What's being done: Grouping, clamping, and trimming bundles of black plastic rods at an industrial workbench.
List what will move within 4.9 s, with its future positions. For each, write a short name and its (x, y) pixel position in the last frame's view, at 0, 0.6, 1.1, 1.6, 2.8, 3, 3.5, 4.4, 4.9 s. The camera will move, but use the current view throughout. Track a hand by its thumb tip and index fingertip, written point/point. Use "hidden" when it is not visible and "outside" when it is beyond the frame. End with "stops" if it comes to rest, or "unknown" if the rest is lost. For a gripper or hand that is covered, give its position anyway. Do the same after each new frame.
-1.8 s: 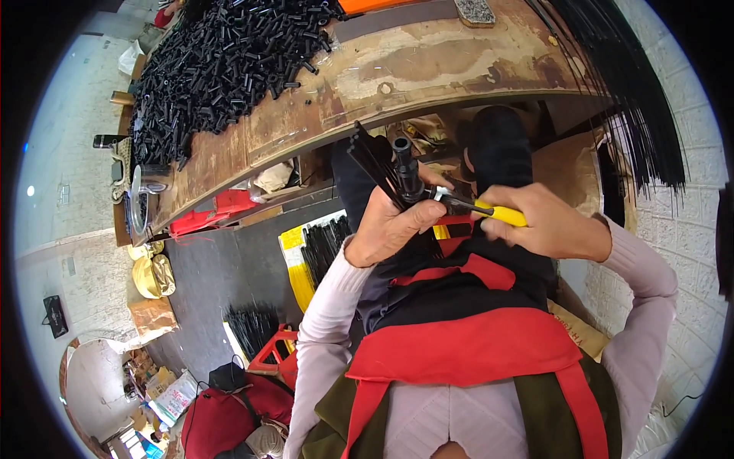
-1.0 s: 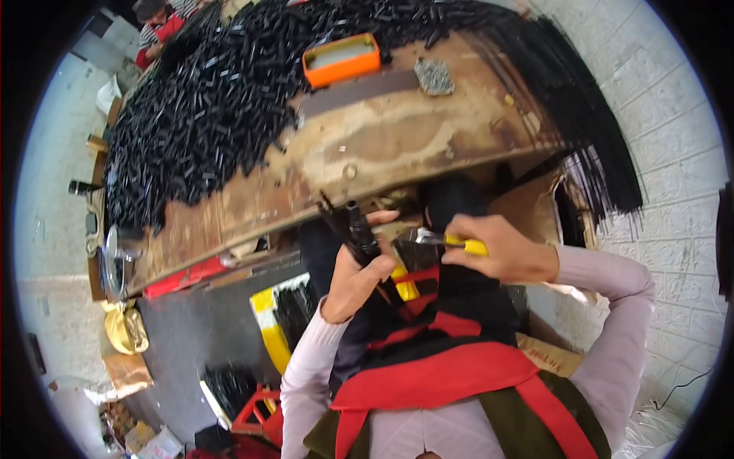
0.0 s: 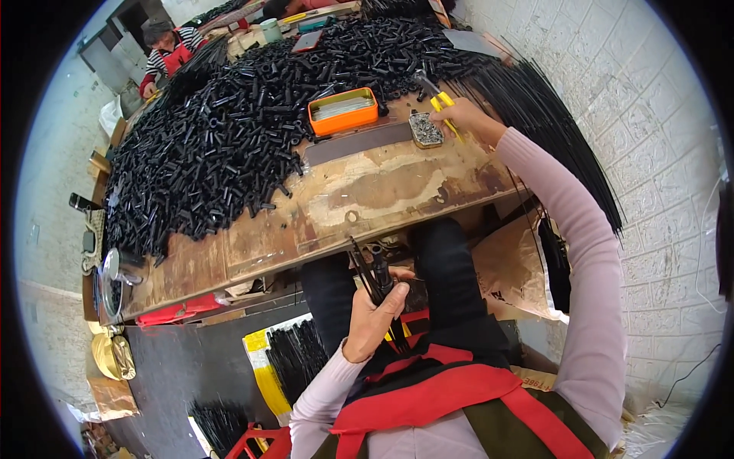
yellow-handled cutting pliers: (439, 101) (447, 234) (475, 295) (455, 295) (451, 318) (454, 324) (445, 328) (426, 206) (436, 182)
black rod bundle with plastic hub: (380, 287) (365, 307) (400, 321) (390, 319) (392, 312) (394, 313) (382, 316) (296, 308) (451, 283)
left hand: (404, 284)/(407, 277) (391, 298)/(395, 289) (389, 317)/(420, 282) (380, 318)/(415, 283) (380, 310)/(419, 300) (384, 313)/(422, 302) (365, 316)/(408, 298) (226, 286)/(256, 256) (295, 294)/(325, 270)
right hand: (431, 117)/(435, 120) (430, 246)/(421, 244) (430, 315)/(430, 305) (420, 309)/(420, 304) (456, 329)/(435, 308) (460, 329)/(434, 309) (441, 330)/(451, 344) (426, 230)/(432, 202) (530, 290)/(534, 260)

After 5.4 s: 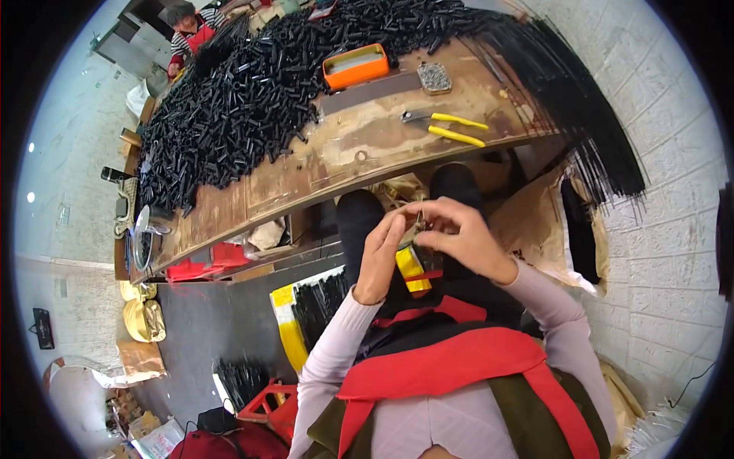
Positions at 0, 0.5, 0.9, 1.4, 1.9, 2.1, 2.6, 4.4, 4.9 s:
black rod bundle with plastic hub: (417, 227) (405, 230) (398, 234) (391, 207) (398, 198) (402, 209) (424, 231) (423, 243) (435, 247)
black plastic tube cap: hidden hidden hidden hidden (451, 40) (442, 79) (443, 161) (443, 189) (455, 207)
left hand: (401, 224)/(414, 213) (411, 222)/(397, 220) (395, 220)/(391, 217) (384, 199)/(385, 189) (398, 193)/(393, 186) (406, 196)/(405, 189) (443, 215)/(450, 172) (438, 214)/(437, 197) (440, 211)/(448, 206)
right hand: (421, 242)/(415, 216) (407, 219)/(412, 209) (413, 217)/(416, 212) (424, 145)/(413, 140) (448, 53)/(449, 42) (443, 83)/(437, 75) (453, 156)/(438, 152) (447, 204)/(450, 186) (465, 221)/(463, 198)

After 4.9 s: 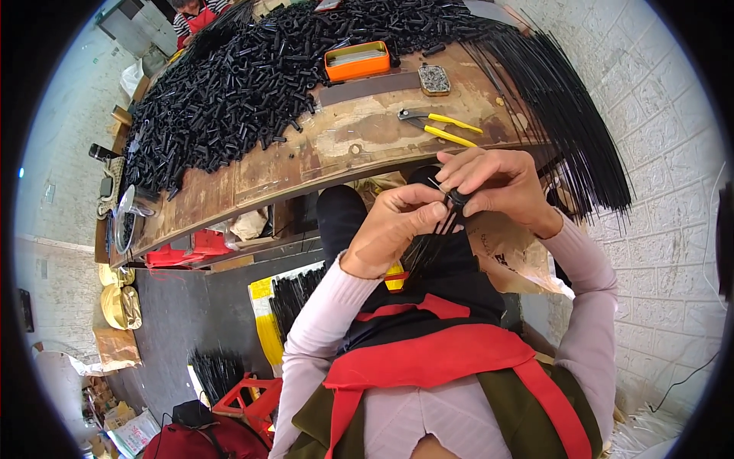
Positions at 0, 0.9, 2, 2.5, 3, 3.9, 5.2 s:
yellow-handled cutting pliers: (438, 124) (438, 124) (438, 124) (438, 124) (434, 127) (420, 213) (447, 247)
black rod bundle with plastic hub: (434, 238) (371, 227) (350, 216) (356, 209) (373, 184) (368, 249) (392, 239)
black plastic tube cap: (456, 200) (351, 174) (326, 161) (330, 160) (361, 153) (356, 229) (383, 221)
left hand: (440, 202)/(447, 199) (370, 196)/(352, 170) (329, 172)/(327, 143) (344, 162)/(339, 147) (374, 158)/(370, 159) (382, 237)/(389, 197) (406, 246)/(421, 215)
right hand: (466, 213)/(466, 191) (385, 197)/(384, 154) (360, 214)/(360, 211) (363, 210)/(363, 206) (445, 141)/(450, 118) (436, 214)/(410, 179) (462, 286)/(446, 249)

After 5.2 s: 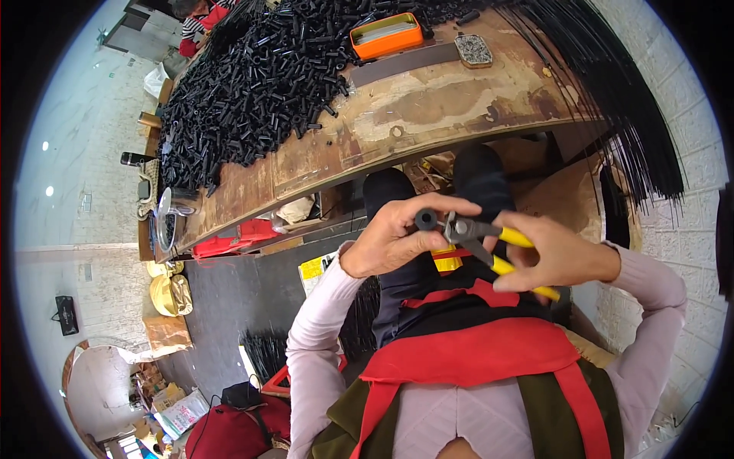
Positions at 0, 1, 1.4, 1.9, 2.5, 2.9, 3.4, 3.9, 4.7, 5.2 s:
yellow-handled cutting pliers: (495, 247) (480, 207) (479, 222) (467, 57) (476, 29) (492, 24) (504, 65) (527, 117) (519, 175) (514, 180)
black rod bundle with plastic hub: (436, 239) (427, 222) (426, 228) (418, 187) (429, 219) (414, 256) (426, 244) (452, 209) (421, 240) (422, 237)
black plastic tube cap: (425, 219) (418, 196) (415, 212) (398, 155) (415, 191) (401, 220) (410, 200) (446, 168) (419, 193) (423, 188)
left hand: (451, 251)/(468, 209) (440, 207)/(434, 197) (430, 216)/(428, 202) (413, 151)/(419, 140) (438, 191)/(441, 172) (422, 222)/(429, 201) (432, 197)/(434, 182) (445, 170)/(459, 140) (408, 194)/(445, 168) (415, 192)/(444, 160)
right hand: (511, 286)/(495, 244) (492, 220)/(489, 219) (482, 234)/(491, 231) (483, 60)/(479, 51) (470, 45)/(479, 50) (472, 34)/(469, 37) (480, 63)/(472, 64) (499, 133)/(500, 128) (449, 199)/(456, 182) (448, 195)/(455, 179)

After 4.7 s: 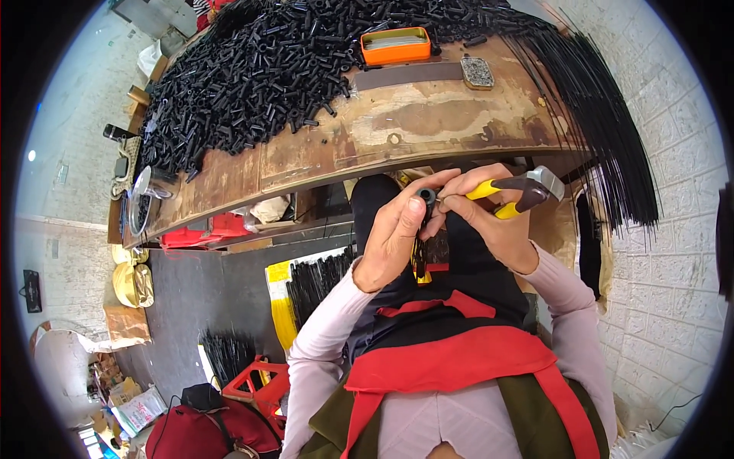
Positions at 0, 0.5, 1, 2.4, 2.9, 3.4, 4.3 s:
yellow-handled cutting pliers: (514, 193) (506, 196) (488, 202) (505, 213) (479, 135) (480, 118) (497, 121)
black rod bundle with plastic hub: (422, 243) (423, 241) (421, 224) (433, 239) (212, 250) (333, 295) hidden
black plastic tube cap: (425, 197) (430, 193) (418, 170) (441, 192) (76, 198) hidden hidden
left hand: (418, 195)/(450, 177) (425, 195)/(450, 170) (405, 164)/(445, 161) (435, 191)/(456, 204) (49, 153)/(67, 120) (335, 250)/(329, 242) (351, 277)/(348, 271)
right hand: (454, 206)/(464, 191) (453, 202)/(464, 188) (487, 217)/(493, 219) (506, 233)/(501, 234) (489, 140)/(492, 124) (514, 139)/(506, 125) (568, 120)/(573, 121)

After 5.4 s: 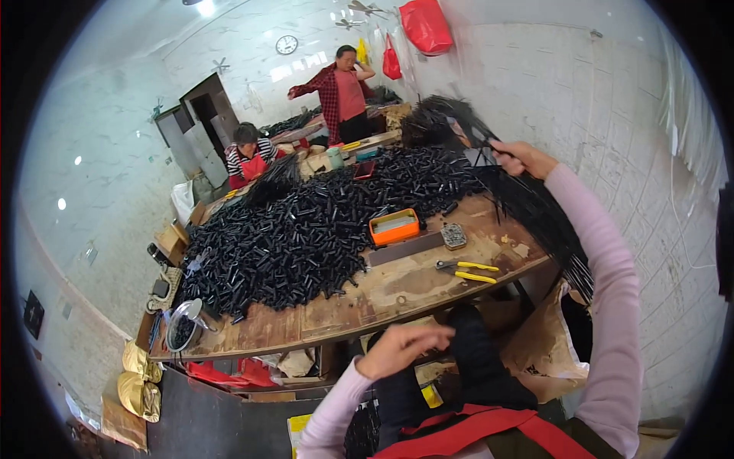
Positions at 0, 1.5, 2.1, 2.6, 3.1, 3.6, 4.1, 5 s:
bunch of loose black rods: (495, 155) (401, 302) (389, 292) (394, 263) (408, 271) (410, 271) (415, 279) (393, 293)
left hand: (432, 338)/(443, 326) (416, 315)/(420, 303) (406, 317)/(413, 300) (402, 270)/(408, 256) (401, 268)/(426, 268) (415, 277)/(430, 271) (411, 279)/(433, 277) (362, 272)/(368, 264)
right hand: (491, 142)/(496, 156) (419, 310)/(406, 303) (516, 175)/(509, 187) (422, 178)/(395, 195) (384, 195)/(375, 207) (396, 205)/(387, 219) (403, 233)/(384, 242) (398, 313)/(392, 313)

